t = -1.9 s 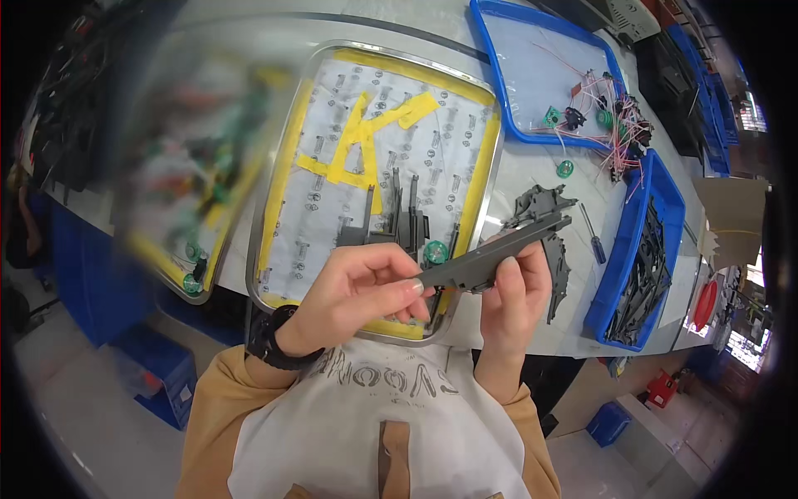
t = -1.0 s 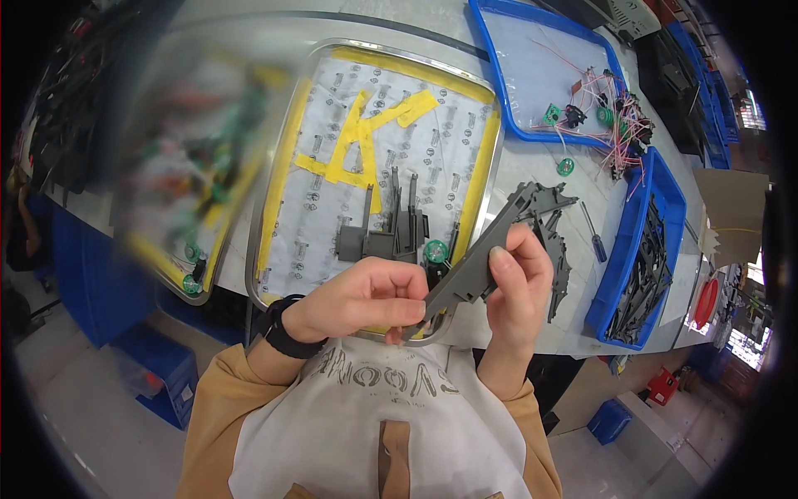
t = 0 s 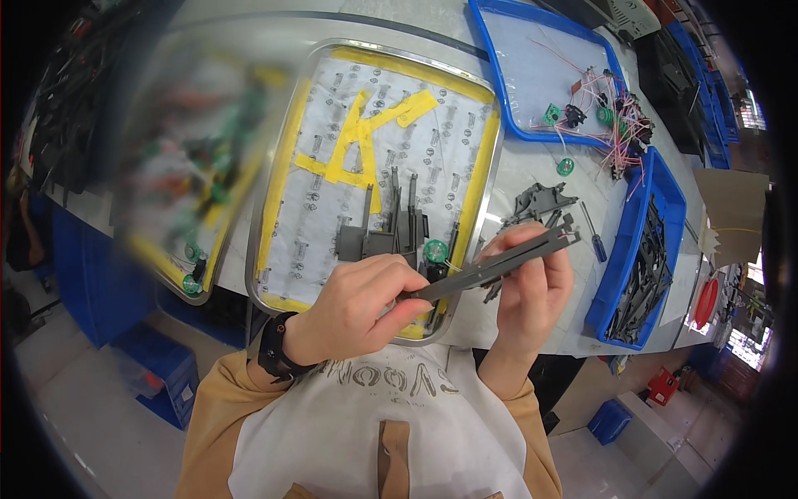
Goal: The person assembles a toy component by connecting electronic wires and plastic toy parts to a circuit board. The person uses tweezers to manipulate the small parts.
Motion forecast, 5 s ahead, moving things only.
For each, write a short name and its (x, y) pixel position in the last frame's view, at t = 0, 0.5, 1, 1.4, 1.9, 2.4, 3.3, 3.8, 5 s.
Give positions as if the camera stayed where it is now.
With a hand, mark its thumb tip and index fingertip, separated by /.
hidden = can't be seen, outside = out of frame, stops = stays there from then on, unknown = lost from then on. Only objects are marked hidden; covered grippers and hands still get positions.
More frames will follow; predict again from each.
grey plastic toy assembly with wires: (489, 268) (499, 274) (499, 272) (465, 291) (444, 332) (439, 336) (424, 341) (426, 338) (435, 332)
left hand: (422, 305)/(414, 293) (429, 312)/(421, 293) (437, 312)/(427, 295) (455, 309)/(451, 241) (441, 324)/(461, 324) (444, 313)/(452, 336) (439, 292)/(459, 335) (438, 285)/(458, 329) (443, 281)/(465, 306)
right hand: (528, 262)/(511, 235) (552, 275)/(527, 229) (555, 270)/(545, 231) (473, 300)/(504, 263) (477, 322)/(482, 302) (488, 315)/(488, 301) (475, 299)/(468, 279) (470, 289)/(466, 273) (474, 275)/(477, 265)

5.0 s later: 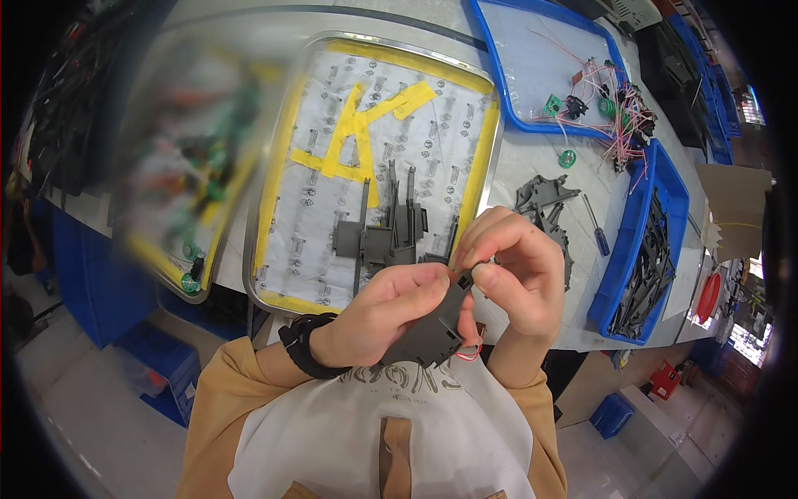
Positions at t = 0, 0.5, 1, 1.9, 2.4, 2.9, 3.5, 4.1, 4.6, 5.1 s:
grey plastic toy assembly with wires: (434, 329) (453, 298) (486, 280) (474, 244) (480, 261) (460, 270) (461, 243) (211, 337) (62, 307) (119, 197)
left hand: (441, 277)/(464, 303) (439, 291)/(443, 279) (435, 301)/(422, 281) (395, 269)/(389, 298) (428, 296)/(422, 284) (437, 298)/(423, 290) (445, 280)/(419, 270) (225, 410)/(229, 357) (64, 340)/(80, 312) (116, 220)/(108, 222)
right hand: (474, 271)/(476, 260) (450, 298)/(463, 276) (540, 256)/(517, 216) (502, 291)/(496, 218) (470, 271)/(463, 268) (467, 267)/(464, 264) (458, 255)/(478, 243) unknown

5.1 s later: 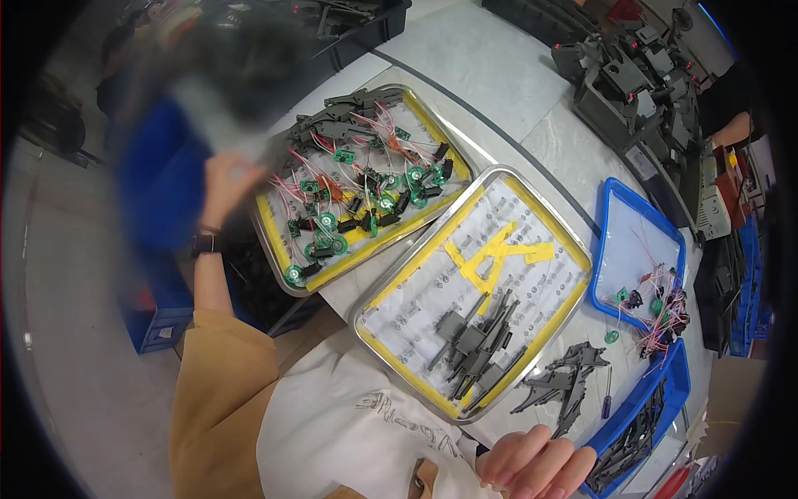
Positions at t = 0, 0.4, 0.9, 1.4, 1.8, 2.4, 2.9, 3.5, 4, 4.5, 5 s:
grey plastic toy assembly with wires: (272, 156) (296, 153) hidden hidden hidden hidden hidden hidden hidden hidden hidden
long grey plastic part with flat tab: hidden hidden (488, 332) (454, 328) (420, 416) (464, 356) (494, 343) (496, 318) (503, 312) (461, 299) (497, 306)
wire harness with brown circuit board and speaker: hidden hidden hidden (636, 294) (633, 297) (614, 350) (549, 306) (546, 305) (555, 304) (547, 316) (543, 349)
wire harness with green speaker and black switch: hidden hidden hidden hidden hidden (648, 310) (548, 364) (537, 368) (523, 370) (523, 370) (585, 357)
wire harness with green speaker and black switch: hidden hidden hidden hidden hidden hidden (614, 355) (585, 363) (601, 360) (606, 339) (606, 339)
left hand: (257, 170)/(246, 164) (276, 171)/(259, 137) (495, 345)/(514, 310) (467, 292)/(487, 269) (435, 408)/(471, 397) (470, 373)/(486, 350) (507, 355)/(517, 331) (516, 331)/(520, 318) (524, 321)/(533, 310) (481, 297)/(489, 289) (521, 329)/(531, 314)
right hand: outside outside/(556, 467) (580, 414)/(581, 408) (620, 315)/(637, 310) (611, 306)/(623, 301) (622, 372)/(633, 376) (509, 407)/(522, 401) (532, 405)/(539, 402) (592, 391)/(607, 383) (551, 342)/(548, 338) (614, 370)/(602, 360)

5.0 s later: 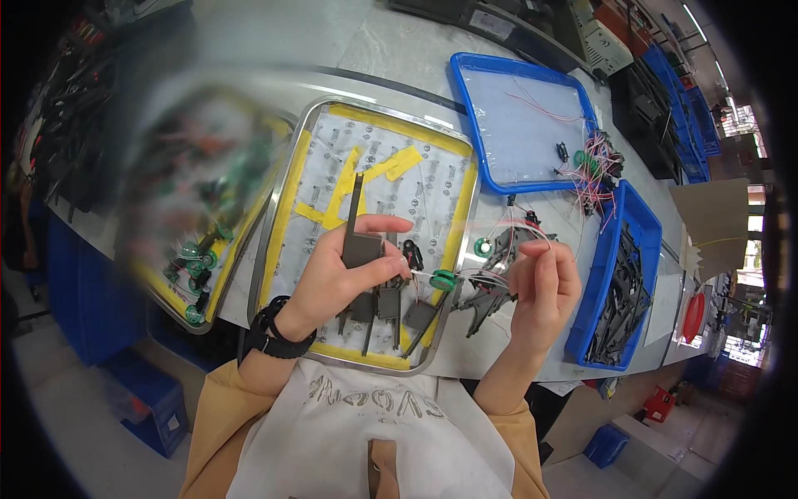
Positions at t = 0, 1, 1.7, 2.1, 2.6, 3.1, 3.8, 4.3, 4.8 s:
long grey plastic part with flat tab: (359, 249) (229, 423) (360, 315) (359, 305) (362, 305) (327, 304) (300, 287) (322, 280) (319, 279)
wire harness with brown circuit board and speaker: (430, 274) (321, 341) (430, 316) (405, 303) (406, 301) (390, 295) (368, 283) (381, 278) (376, 275)
wire harness with green speaker and black switch: (499, 256) (454, 173) (447, 187) stops
left hand: (399, 261)/(406, 238) (331, 430)/(286, 397) (407, 343)/(398, 282) (400, 313)/(400, 296) (402, 309)/(405, 296) (369, 299)/(366, 288) (341, 281)/(344, 274) (370, 282)/(369, 269) (365, 277)/(365, 268)
right hand: (543, 256)/(521, 250) (495, 129)/(483, 117) (421, 334)/(444, 291) (414, 320)/(426, 309) (420, 312)/(427, 304) (454, 317)/(461, 314) (546, 307)/(542, 302) (416, 339)/(424, 320) (403, 294)/(390, 270)

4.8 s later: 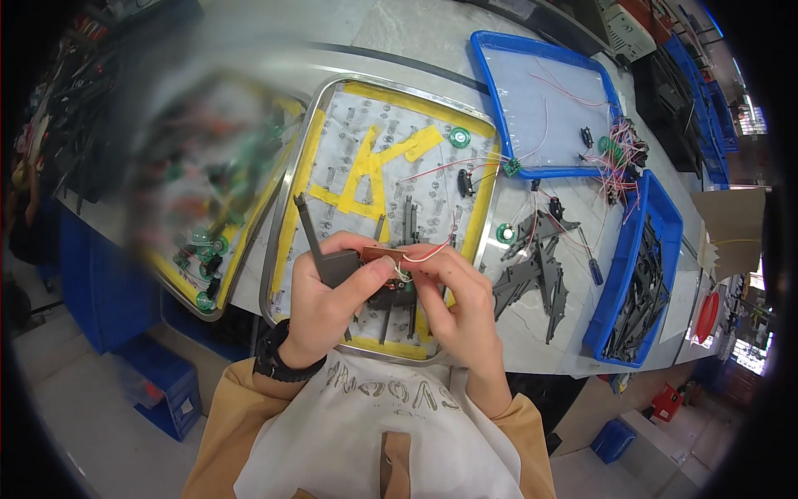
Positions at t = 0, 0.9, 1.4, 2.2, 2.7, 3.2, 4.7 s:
long grey plastic part with flat tab: (333, 266) (326, 264) (333, 269) (338, 290) (377, 296) (395, 299) (395, 277)
wire harness with brown circuit board and speaker: (394, 262) (390, 255) (403, 272) (412, 282) (431, 303) (431, 319) (436, 290)
left hand: (382, 264)/(383, 255) (376, 251)/(371, 241) (382, 271)/(384, 259) (389, 287)/(389, 275) (422, 301)/(424, 293) (433, 311)/(436, 314) (400, 273)/(429, 245)
right hand: (422, 281)/(409, 257) (435, 317)/(444, 296) (429, 314)/(436, 303) (408, 325)/(426, 290) (436, 312)/(453, 292) (449, 339)/(439, 326) (437, 320)/(434, 334)

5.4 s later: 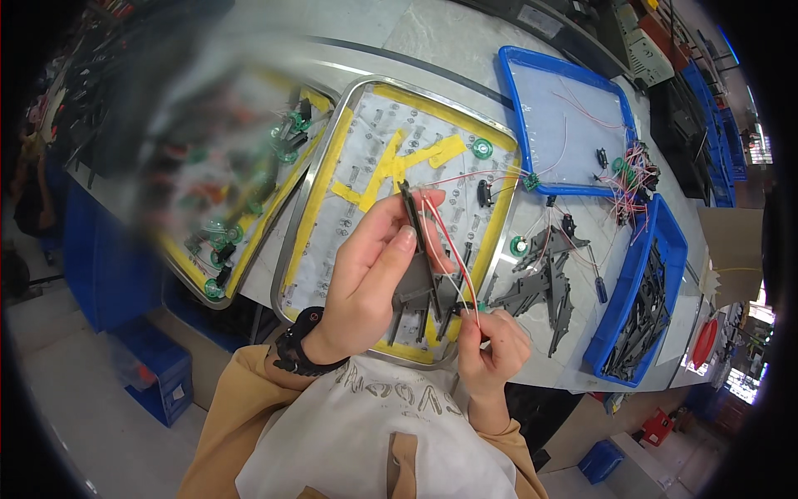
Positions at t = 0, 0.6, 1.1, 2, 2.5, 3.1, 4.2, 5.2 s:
long grey plastic part with flat tab: (416, 268) (415, 270) (437, 273) (430, 283) (429, 282) (432, 285) (433, 264) (431, 268)
wire harness with brown circuit board and speaker: (461, 277) (446, 285) (462, 287) (471, 301) (470, 303) (475, 314) (455, 288) (453, 268)
left hand: (412, 223)/(436, 198) (401, 212)/(447, 226) (445, 274)/(463, 250) (454, 277)/(463, 261) (454, 276)/(460, 264) (460, 282)/(461, 269) (445, 260)/(439, 266) (424, 220)/(463, 230)
right hand: (465, 315)/(468, 316) (459, 318)/(463, 316) (461, 303)/(461, 293) (459, 309)/(472, 306) (452, 308)/(467, 305) (456, 312)/(472, 309) (433, 298)/(437, 296) (447, 270)/(458, 260)

